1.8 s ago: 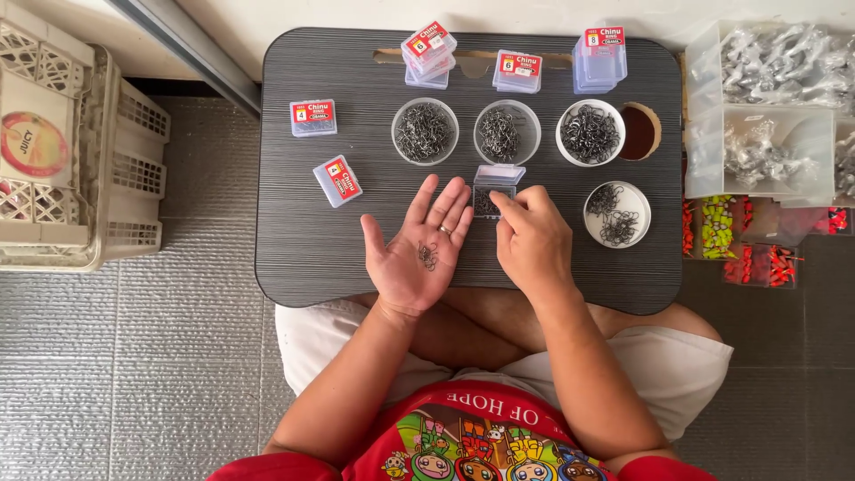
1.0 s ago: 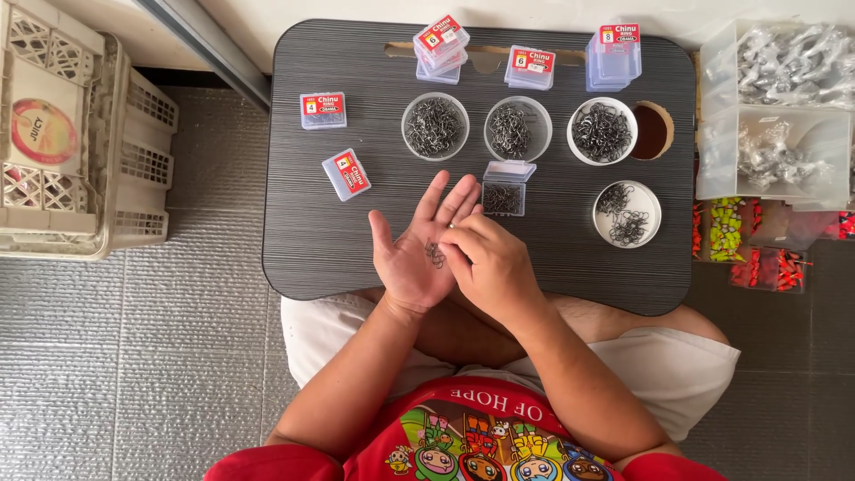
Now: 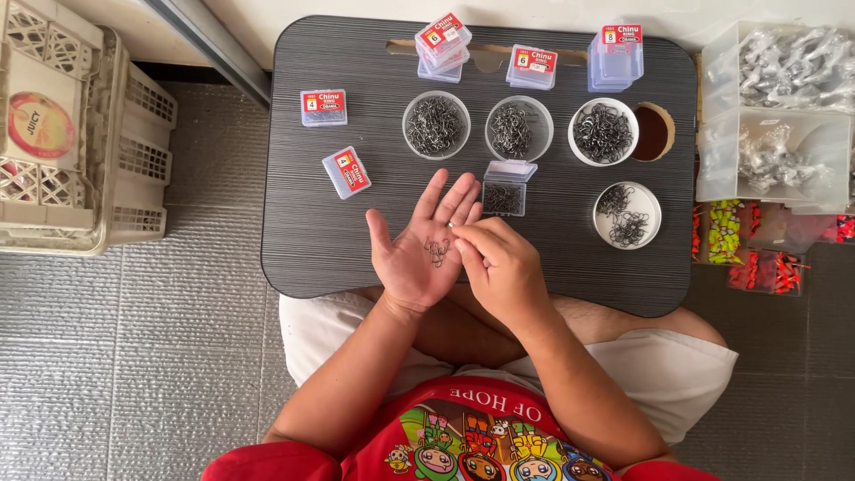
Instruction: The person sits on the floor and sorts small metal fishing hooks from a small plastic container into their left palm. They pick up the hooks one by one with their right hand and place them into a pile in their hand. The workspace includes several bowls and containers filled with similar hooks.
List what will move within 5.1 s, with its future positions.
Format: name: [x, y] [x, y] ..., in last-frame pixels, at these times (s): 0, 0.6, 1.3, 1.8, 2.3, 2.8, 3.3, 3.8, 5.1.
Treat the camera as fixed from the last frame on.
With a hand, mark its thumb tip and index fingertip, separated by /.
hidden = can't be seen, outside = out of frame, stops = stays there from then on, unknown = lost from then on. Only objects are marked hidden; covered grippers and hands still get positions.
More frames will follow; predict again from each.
right hand: [461, 240]/[451, 236] [465, 235]/[457, 234] [511, 208]/[515, 188] [447, 241]/[438, 234] [451, 242]/[443, 236] [461, 238]/[452, 237] [462, 239]/[452, 238] [509, 217]/[506, 207] [534, 211]/[528, 205]

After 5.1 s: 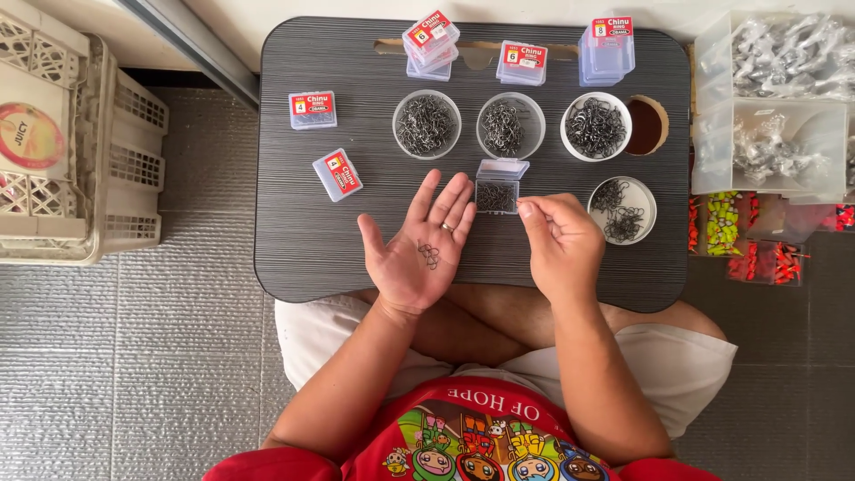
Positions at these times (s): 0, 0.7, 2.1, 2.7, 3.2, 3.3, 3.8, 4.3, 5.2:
small bunch of dark fishing hooks: hidden [426, 254] [431, 253] [429, 253] [426, 257] [427, 260] [428, 254] [419, 271] [428, 259]
right hand: [525, 207]/[519, 202] [433, 249]/[433, 247] [444, 247]/[434, 236] [428, 250]/[430, 240] [425, 250]/[427, 245] [427, 249]/[429, 243] [465, 227]/[457, 226] [488, 212]/[489, 200] [448, 243]/[444, 241]

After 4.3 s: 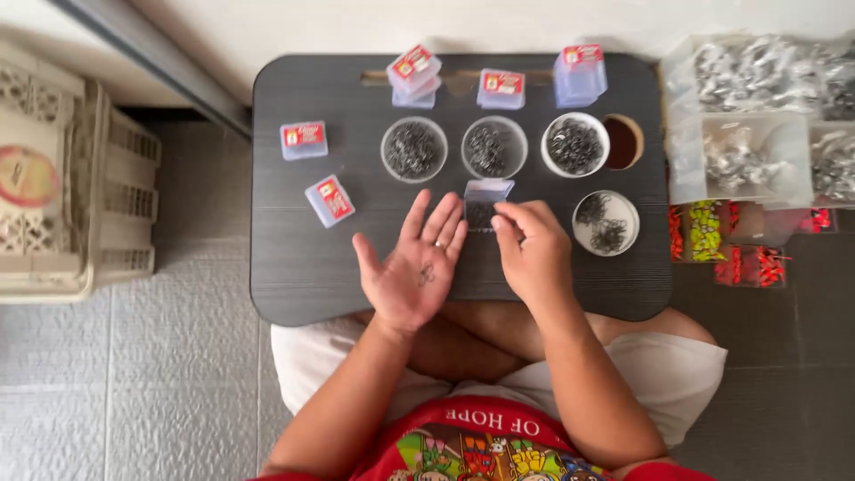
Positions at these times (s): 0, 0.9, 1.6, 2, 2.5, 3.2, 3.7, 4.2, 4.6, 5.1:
small bunch of dark fishing hooks: [426, 275] [435, 265] stops
left hand: [349, 240]/[427, 191] [360, 221]/[444, 177] stops
right hand: [494, 220]/[495, 207] [455, 249]/[451, 247] [523, 211]/[519, 207] [452, 254]/[445, 245] [445, 252]/[443, 252] [523, 210]/[520, 203] [446, 255]/[438, 251] [472, 237]/[463, 235] [528, 210]/[522, 207] [451, 269]/[450, 263]

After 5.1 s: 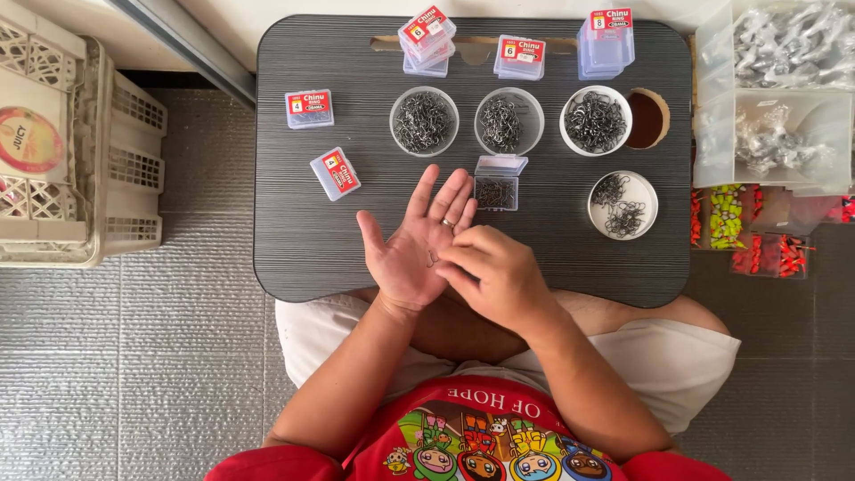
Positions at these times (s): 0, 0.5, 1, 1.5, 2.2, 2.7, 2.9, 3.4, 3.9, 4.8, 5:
left hand: [350, 218]/[435, 167] [348, 218]/[433, 167] [350, 217]/[432, 167] [352, 217]/[436, 167] [351, 215]/[433, 168] [353, 214]/[435, 168] [354, 214]/[436, 168] [355, 216]/[438, 168] [354, 219]/[435, 166] [518, 235]/[585, 212] [526, 232]/[587, 212]
right hand: [442, 262]/[441, 256] [439, 250]/[437, 250] [518, 200]/[515, 200] [457, 237]/[450, 232] [433, 249]/[429, 247] [429, 254]/[426, 246] [446, 247]/[444, 241] [524, 201]/[521, 198] [549, 216]/[548, 199] [631, 203]/[639, 190] [633, 203]/[644, 195]

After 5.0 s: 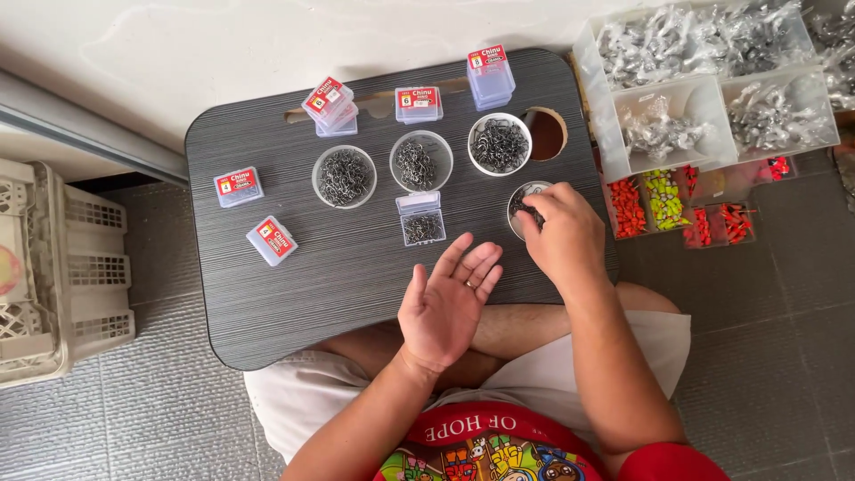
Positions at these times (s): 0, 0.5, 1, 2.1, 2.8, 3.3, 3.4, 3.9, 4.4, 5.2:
small bunch of dark fishing hooks: hidden hidden [549, 209] [353, 296] [356, 298] [346, 299] stops
left hand: [414, 265]/[469, 233] [434, 255]/[486, 228] [459, 235]/[501, 214] [289, 283]/[354, 223] [282, 285]/[349, 224] [269, 286]/[332, 224] stops
right hand: [519, 214]/[526, 205] [534, 210]/[536, 211] [557, 203]/[555, 201] [353, 285]/[345, 278] [354, 286]/[351, 283] [404, 244]/[400, 242] [403, 241]/[399, 238] [353, 293]/[341, 284] [350, 298]/[349, 293] [365, 297]/[362, 296]

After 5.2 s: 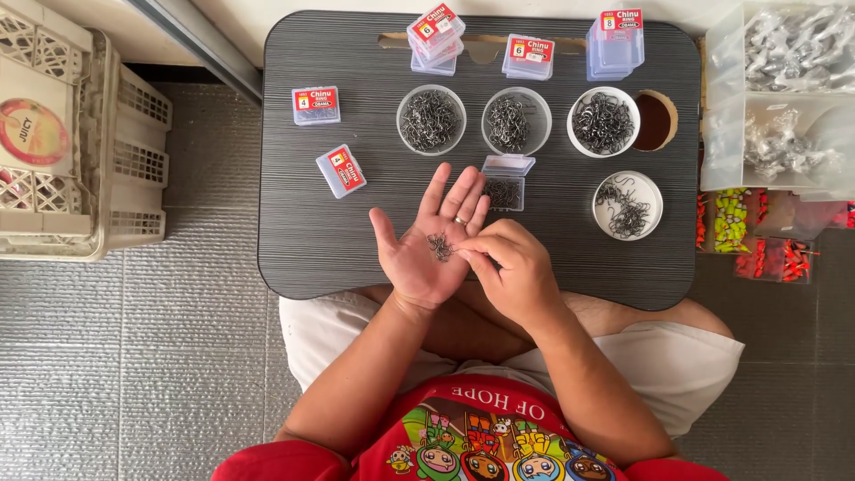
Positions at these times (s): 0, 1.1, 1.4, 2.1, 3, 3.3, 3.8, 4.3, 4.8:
left hand: [363, 215]/[446, 165] [364, 213]/[447, 164] [360, 215]/[441, 162] [353, 214]/[432, 161] [347, 212]/[426, 159] [348, 212]/[428, 159] [349, 213]/[427, 159] [349, 210]/[430, 159] [358, 214]/[439, 162]
right hand: [465, 249]/[461, 247] [514, 205]/[513, 199] [489, 224]/[484, 211] [450, 246]/[446, 244] [529, 210]/[523, 202] [518, 206]/[523, 183] [456, 243]/[451, 240] [517, 203]/[513, 201] [462, 227]/[458, 220]

